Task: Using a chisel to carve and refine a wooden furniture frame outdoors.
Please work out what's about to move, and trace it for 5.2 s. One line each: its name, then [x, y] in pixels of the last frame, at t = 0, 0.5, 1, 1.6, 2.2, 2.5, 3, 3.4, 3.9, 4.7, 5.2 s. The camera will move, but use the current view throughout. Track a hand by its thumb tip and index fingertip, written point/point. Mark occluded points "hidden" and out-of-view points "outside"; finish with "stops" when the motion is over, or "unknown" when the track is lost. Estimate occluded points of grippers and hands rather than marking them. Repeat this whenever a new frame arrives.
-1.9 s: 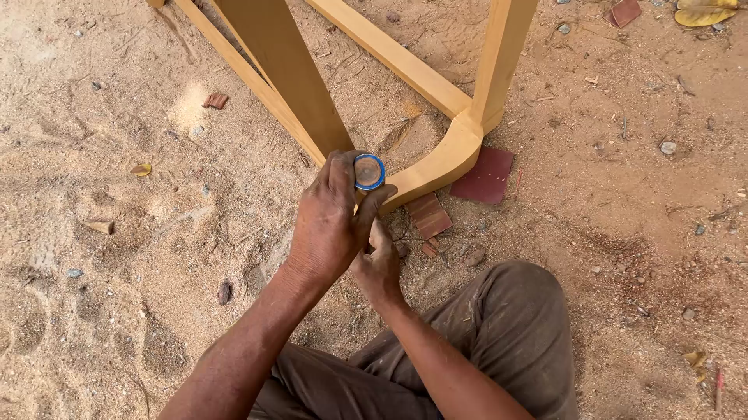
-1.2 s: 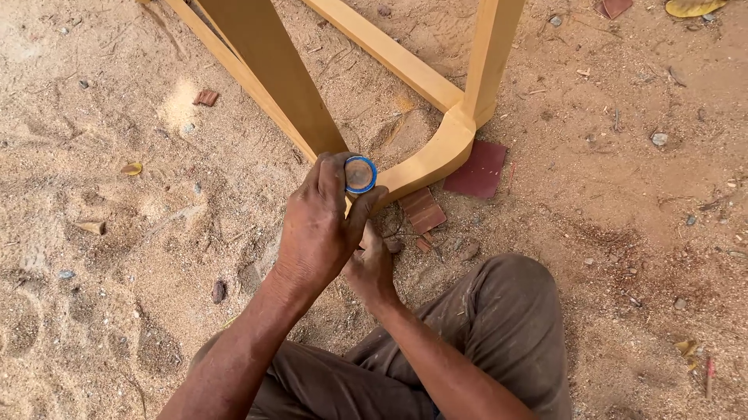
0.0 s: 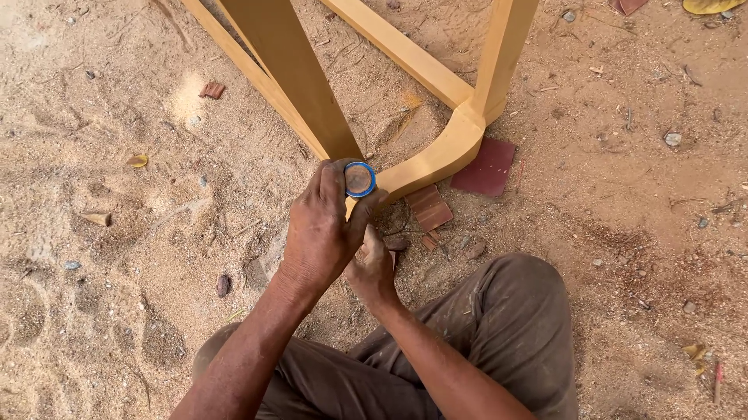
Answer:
wood-handled chisel with blue rings: [359, 187] [356, 193] [347, 189] [354, 198] [360, 194] [356, 190] [366, 193] [393, 220] [443, 146] [338, 142] [342, 128]
left hand: [384, 196]/[353, 168] [383, 205]/[350, 173] [374, 199]/[343, 171] [379, 210]/[349, 179] [386, 206]/[353, 171] [382, 200]/[350, 168] [384, 203]/[358, 177] [397, 240]/[376, 209] [403, 259]/[403, 236] [297, 75]/outside [307, 66]/[231, 16]
right hand: [330, 244]/[352, 211] [332, 239]/[343, 220] [336, 240]/[362, 208] [337, 241]/[355, 217] [335, 243]/[343, 227] [333, 245]/[348, 218] [346, 240]/[356, 225] [396, 235]/[391, 224] [436, 159]/[442, 127] [339, 150]/[348, 94] [337, 135]/[344, 73]

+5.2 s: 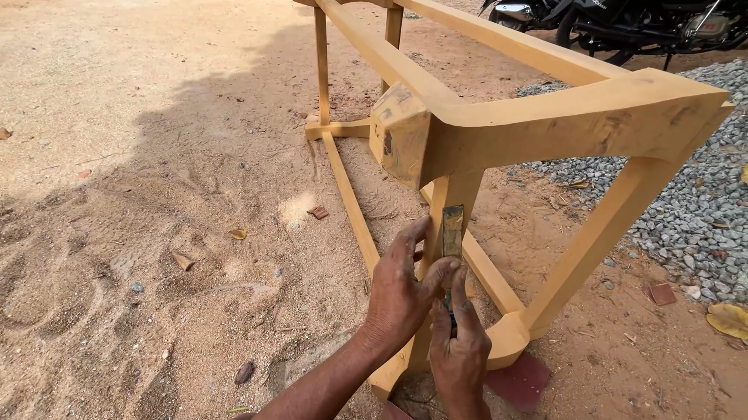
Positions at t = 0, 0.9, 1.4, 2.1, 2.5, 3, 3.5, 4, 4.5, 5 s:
wood-handled chisel with blue rings: [450, 306] [445, 299] [445, 301] [451, 292] [449, 287] [457, 274] [456, 278] [461, 275] [511, 336] [413, 296]
left hand: [454, 264]/[422, 219] [445, 239]/[437, 234] [445, 242]/[438, 239] [451, 225]/[439, 221] [452, 224]/[439, 222] [454, 212]/[438, 213] [458, 214]/[436, 218] [457, 207]/[425, 185] [486, 305]/[476, 273] [430, 271]/[410, 222]
right hand: [437, 305]/[461, 271] [432, 301]/[453, 267] [433, 306]/[454, 269] [437, 292]/[462, 255] [438, 286]/[462, 251] [444, 275]/[470, 239] [440, 276]/[466, 242] [446, 267]/[474, 227] [524, 321]/[530, 294] [410, 299]/[422, 278]

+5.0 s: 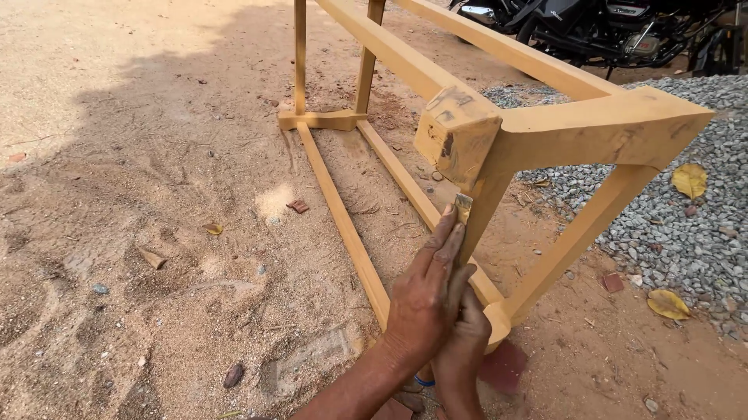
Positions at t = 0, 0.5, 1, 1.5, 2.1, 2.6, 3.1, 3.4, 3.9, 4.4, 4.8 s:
wood-handled chisel with blue rings: [444, 294] [441, 285] [442, 282] [449, 276] [460, 273] [452, 271] [441, 278] [442, 249] [439, 260] [434, 247] [429, 255]
left hand: [471, 271]/[457, 224] [467, 253]/[471, 220] [470, 257]/[476, 225] [479, 252]/[483, 218] [560, 63]/[552, 44] [598, 115]/[552, 132] [592, 131]/[552, 124] [595, 139]/[552, 132] [597, 143]/[550, 139] [599, 146]/[550, 135] [600, 146]/[557, 133]
right hand: [432, 296]/[443, 276] [418, 310]/[433, 284] [430, 309]/[437, 287] [436, 304]/[447, 281] [453, 285]/[458, 261] [452, 259]/[460, 236] [441, 268]/[450, 248] [442, 240]/[455, 221] [438, 249]/[450, 231] [437, 235]/[453, 215] [433, 246]/[448, 228]

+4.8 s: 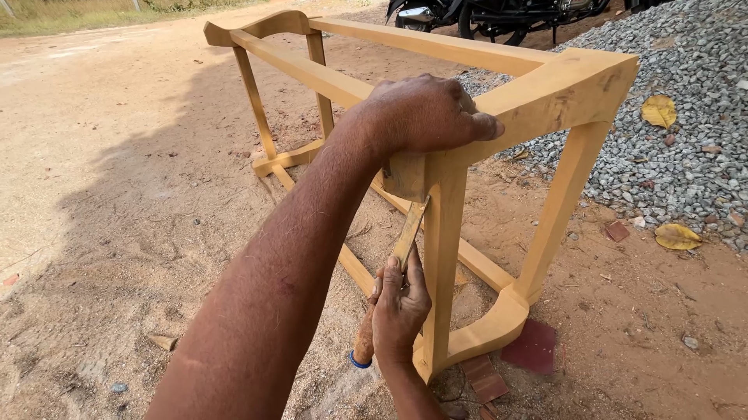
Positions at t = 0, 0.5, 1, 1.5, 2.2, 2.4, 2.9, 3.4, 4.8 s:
wood-handled chisel with blue rings: [392, 273] [399, 289] [401, 269] [400, 266] [404, 266] [405, 265] [403, 276] [400, 262] [438, 289]
right hand: [391, 263]/[404, 240] [393, 281]/[405, 258] [396, 263]/[406, 239] [397, 262]/[410, 236] [401, 264]/[413, 240] [404, 262]/[415, 236] [399, 263]/[413, 238] [399, 254]/[413, 228] [430, 283]/[426, 254]

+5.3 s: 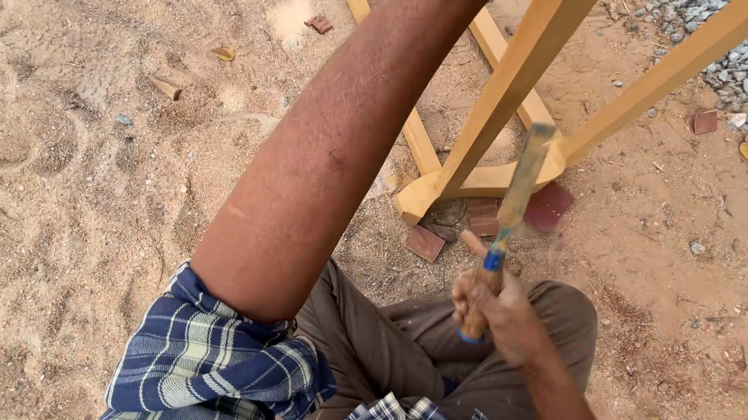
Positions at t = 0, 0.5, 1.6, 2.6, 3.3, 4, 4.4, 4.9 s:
wood-handled chisel with blue rings: [500, 243] [463, 267] [465, 256] [460, 256] [459, 257] [457, 252] stops
right hand: [471, 277]/[479, 236] [464, 310]/[476, 263] [483, 290]/[479, 256] [470, 287]/[473, 253] [472, 282]/[470, 253] [471, 280]/[469, 252] [469, 273]/[466, 247] [465, 275]/[464, 251]

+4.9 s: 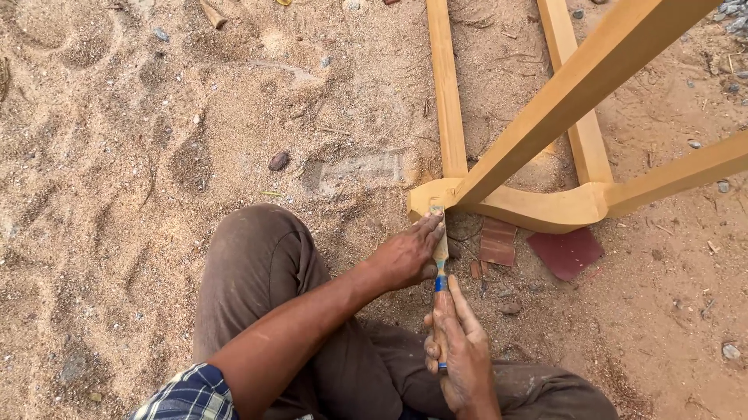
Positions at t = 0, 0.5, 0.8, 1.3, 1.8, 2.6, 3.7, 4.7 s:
wood-handled chisel with blue rings: [441, 280] [435, 281] [424, 281] [396, 272] [391, 274] [392, 269] [393, 272] [404, 259]
left hand: [440, 269]/[438, 221] [430, 262]/[439, 225] [422, 259]/[437, 228] [400, 252]/[427, 233] [397, 250]/[426, 231] [397, 252]/[427, 231] [397, 255]/[430, 232] [403, 241]/[430, 219]
right hand: [444, 308]/[454, 281] [432, 312]/[448, 283] [417, 312]/[436, 288] [378, 295]/[407, 277] [364, 296]/[399, 279] [368, 291]/[401, 277] [366, 296]/[403, 281] [385, 291]/[414, 267]

